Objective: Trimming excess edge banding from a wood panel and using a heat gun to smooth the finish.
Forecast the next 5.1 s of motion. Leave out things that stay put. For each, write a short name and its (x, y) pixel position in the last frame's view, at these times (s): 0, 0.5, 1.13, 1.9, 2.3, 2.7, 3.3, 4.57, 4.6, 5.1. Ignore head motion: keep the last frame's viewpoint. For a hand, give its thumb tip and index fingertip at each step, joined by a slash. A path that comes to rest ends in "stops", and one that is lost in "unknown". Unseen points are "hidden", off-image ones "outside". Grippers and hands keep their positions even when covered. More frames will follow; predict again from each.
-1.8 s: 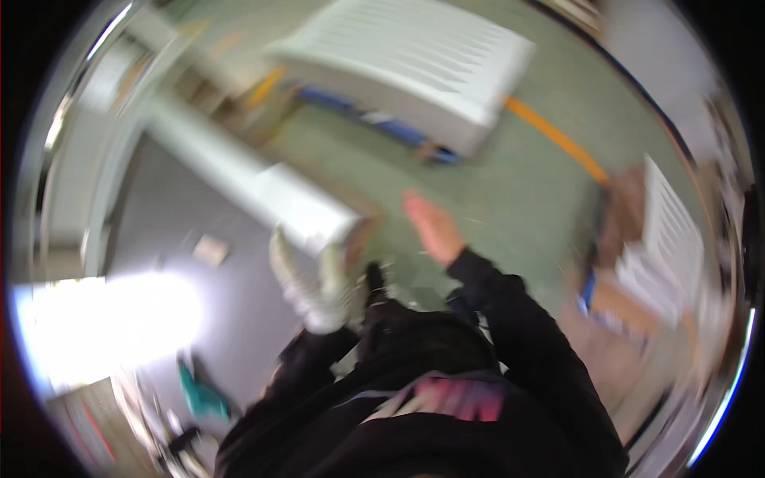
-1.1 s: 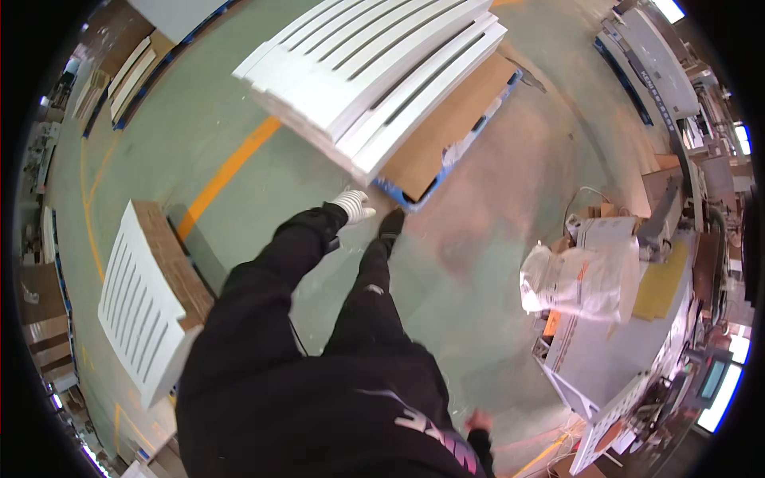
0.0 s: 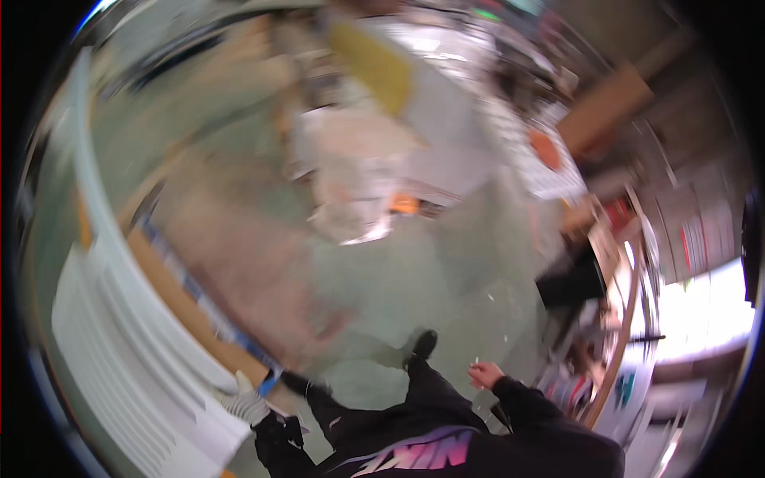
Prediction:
long curved white panel: (117, 257) (572, 161) (545, 144) (539, 145) (571, 147) (578, 158) (574, 148) stops
left hand: (241, 371)/(213, 374) (492, 227)/(487, 201) (477, 152)/(456, 130) (445, 154)/(434, 150) (520, 172)/(511, 151) (552, 157)/(544, 145) stops
right hand: (470, 369)/(470, 374) (565, 249)/(571, 236) (556, 177)/(563, 162) (568, 161)/(572, 158) (589, 161)/(580, 158) (607, 170)/(601, 166) (604, 156)/(600, 153) (601, 153)/(596, 150) (599, 153)/(595, 150) (593, 151)/(589, 149)

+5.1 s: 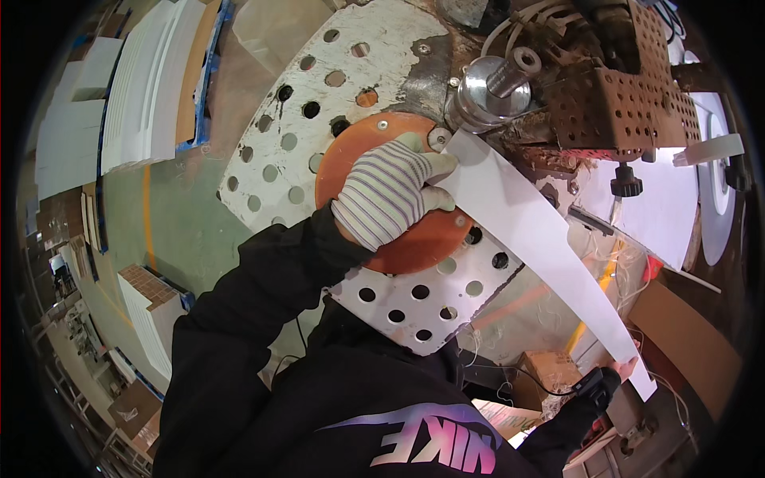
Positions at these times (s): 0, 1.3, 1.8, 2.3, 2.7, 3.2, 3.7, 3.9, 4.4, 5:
long curved white panel: (578, 288) (499, 298) (493, 290) (493, 260) (505, 245) (499, 231) (487, 226) (479, 218) (474, 190) (455, 164)
left hand: (443, 204)/(446, 163) (365, 123)/(385, 90) (347, 94)/(370, 66) (326, 84)/(342, 53) (324, 71)/(341, 41) (397, 142)/(411, 109) (371, 124)/(414, 78) (365, 112)/(408, 69) (405, 149)/(405, 124) (381, 123)/(384, 95)
right hand: (636, 352)/(637, 343) (550, 405)/(555, 392) (545, 398)/(551, 383) (562, 375)/(565, 358) (576, 357)/(578, 338) (576, 344)/(578, 323) (579, 353)/(579, 336) (576, 356)/(579, 341) (569, 340)/(560, 325) (525, 298)/(559, 290)

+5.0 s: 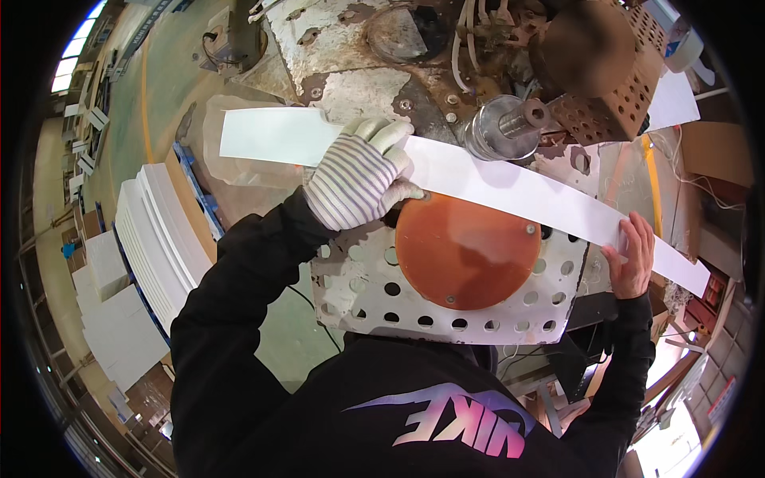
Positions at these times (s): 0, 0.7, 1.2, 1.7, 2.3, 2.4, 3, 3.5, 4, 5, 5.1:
long curved white panel: (490, 183) (483, 183) (466, 167) (483, 171) (451, 174) (443, 172) (443, 173) (440, 167) (475, 174) (407, 168) (405, 167)
left hand: (413, 192)/(398, 168) (452, 203)/(441, 179) (435, 186)/(419, 153) (448, 191)/(444, 163) (404, 194)/(409, 125) (404, 194)/(407, 124) (450, 201)/(445, 143) (456, 197)/(450, 139) (410, 185)/(406, 126) (456, 202)/(452, 141) (456, 201)/(452, 140)
right hand: (604, 246)/(625, 221) (577, 238)/(600, 210) (555, 222)/(576, 194) (530, 212)/(553, 181) (605, 243)/(637, 207) (603, 241)/(635, 205) (581, 234)/(614, 198) (561, 223)/(594, 185) (602, 229)/(641, 209) (634, 250)/(663, 232) (631, 250)/(660, 231)

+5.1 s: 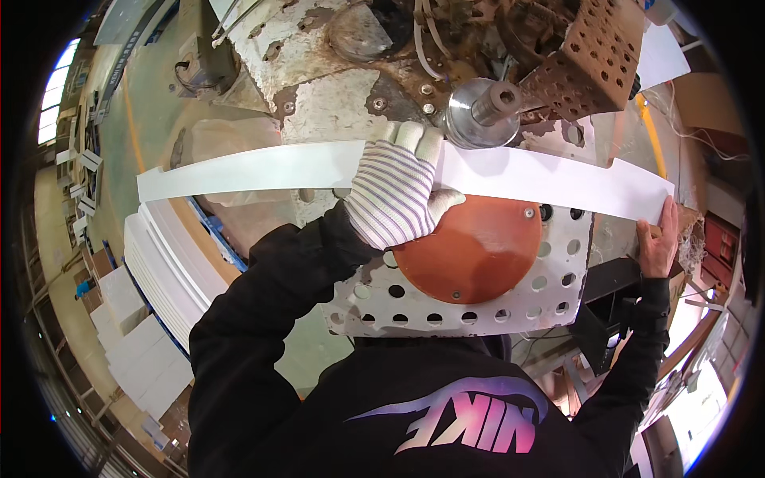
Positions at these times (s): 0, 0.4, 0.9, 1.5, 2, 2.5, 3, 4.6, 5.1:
long curved white panel: (394, 166) (377, 164) (376, 164) (368, 168) (336, 179) (319, 186) (318, 202) (313, 340) (389, 452)
left hand: (450, 195)/(436, 133) (446, 195)/(438, 130) (428, 191)/(422, 129) (433, 194)/(426, 130) (398, 194)/(392, 137) (387, 201)/(378, 142) (452, 211)/(437, 143) (296, 348)/(284, 335) (411, 423)/(392, 416)
right hand: (640, 219)/(667, 195) (628, 215)/(659, 192) (608, 206)/(647, 182) (584, 196)/(630, 167) (561, 193)/(610, 158) (538, 206)/(593, 172) (516, 208)/(573, 166) (420, 282)/(423, 234) outside/(310, 474)

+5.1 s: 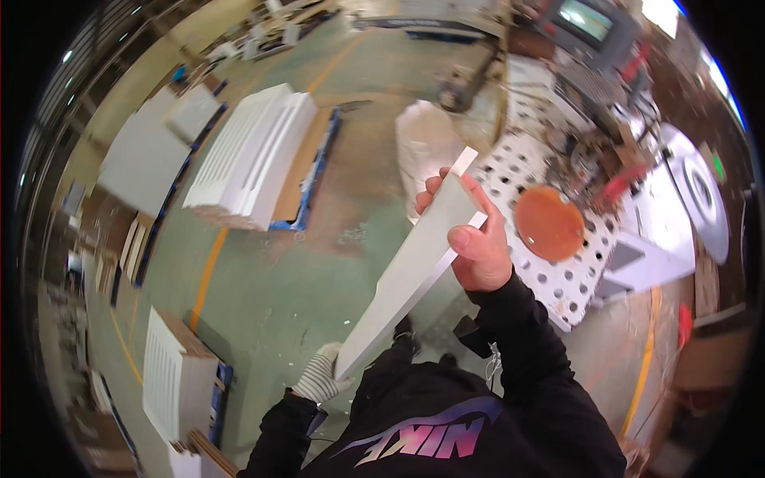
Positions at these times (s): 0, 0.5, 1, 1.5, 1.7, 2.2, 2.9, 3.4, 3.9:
long curved white panel: (367, 331) (221, 380) (193, 403) (176, 382) (169, 370) (174, 368) (149, 341) (155, 344) (155, 346)
left hand: (349, 376)/(344, 351) (270, 397)/(273, 383) (227, 422)/(240, 405) (198, 399)/(211, 386) (184, 389)/(202, 381) (184, 394)/(201, 381) (172, 355)/(183, 360) (181, 366)/(189, 368) (190, 370)/(195, 372)
right hand: (449, 233)/(441, 172) (153, 232)/(143, 243) (98, 298)/(89, 329) (91, 290)/(92, 334) (98, 296)/(100, 335) (125, 346)/(108, 344) (110, 313)/(110, 333) (108, 308)/(109, 335) (100, 283)/(100, 313)

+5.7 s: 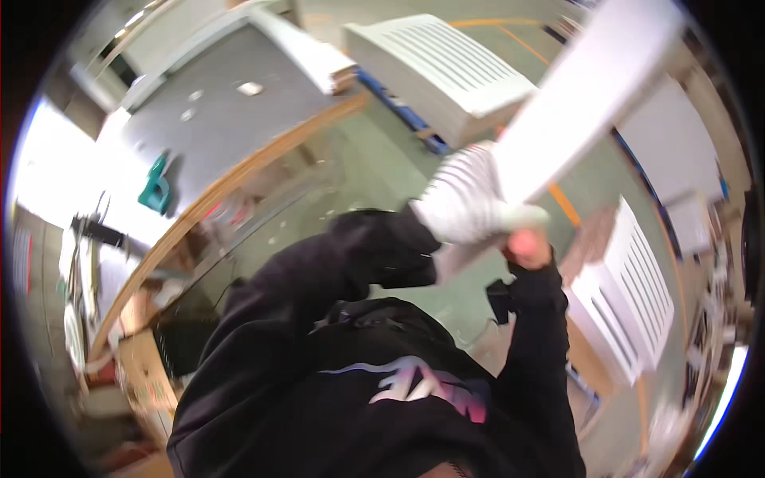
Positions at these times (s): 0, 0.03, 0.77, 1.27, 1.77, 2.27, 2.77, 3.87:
long curved white panel: (526, 161) (534, 168) (313, 103) (236, 131) (247, 117) (230, 104) (245, 128) (271, 109)
knife with white wrapped handle: (249, 88) (249, 88) (249, 88) (249, 88) (255, 85) (333, 110) (347, 212) (323, 216)
left hand: (537, 226)/(526, 172) (541, 227)/(528, 176) (350, 146)/(345, 150) (285, 166)/(288, 174) (280, 87)/(274, 86) (288, 167)/(303, 157) (293, 176)/(296, 182) (321, 182)/(341, 150)
right hand: (520, 238)/(490, 174) (525, 243)/(493, 184) (362, 224)/(358, 220) (294, 182)/(292, 196) (370, 182)/(379, 176) (339, 127)/(347, 120) (350, 227)/(372, 218) (326, 221)/(316, 228)

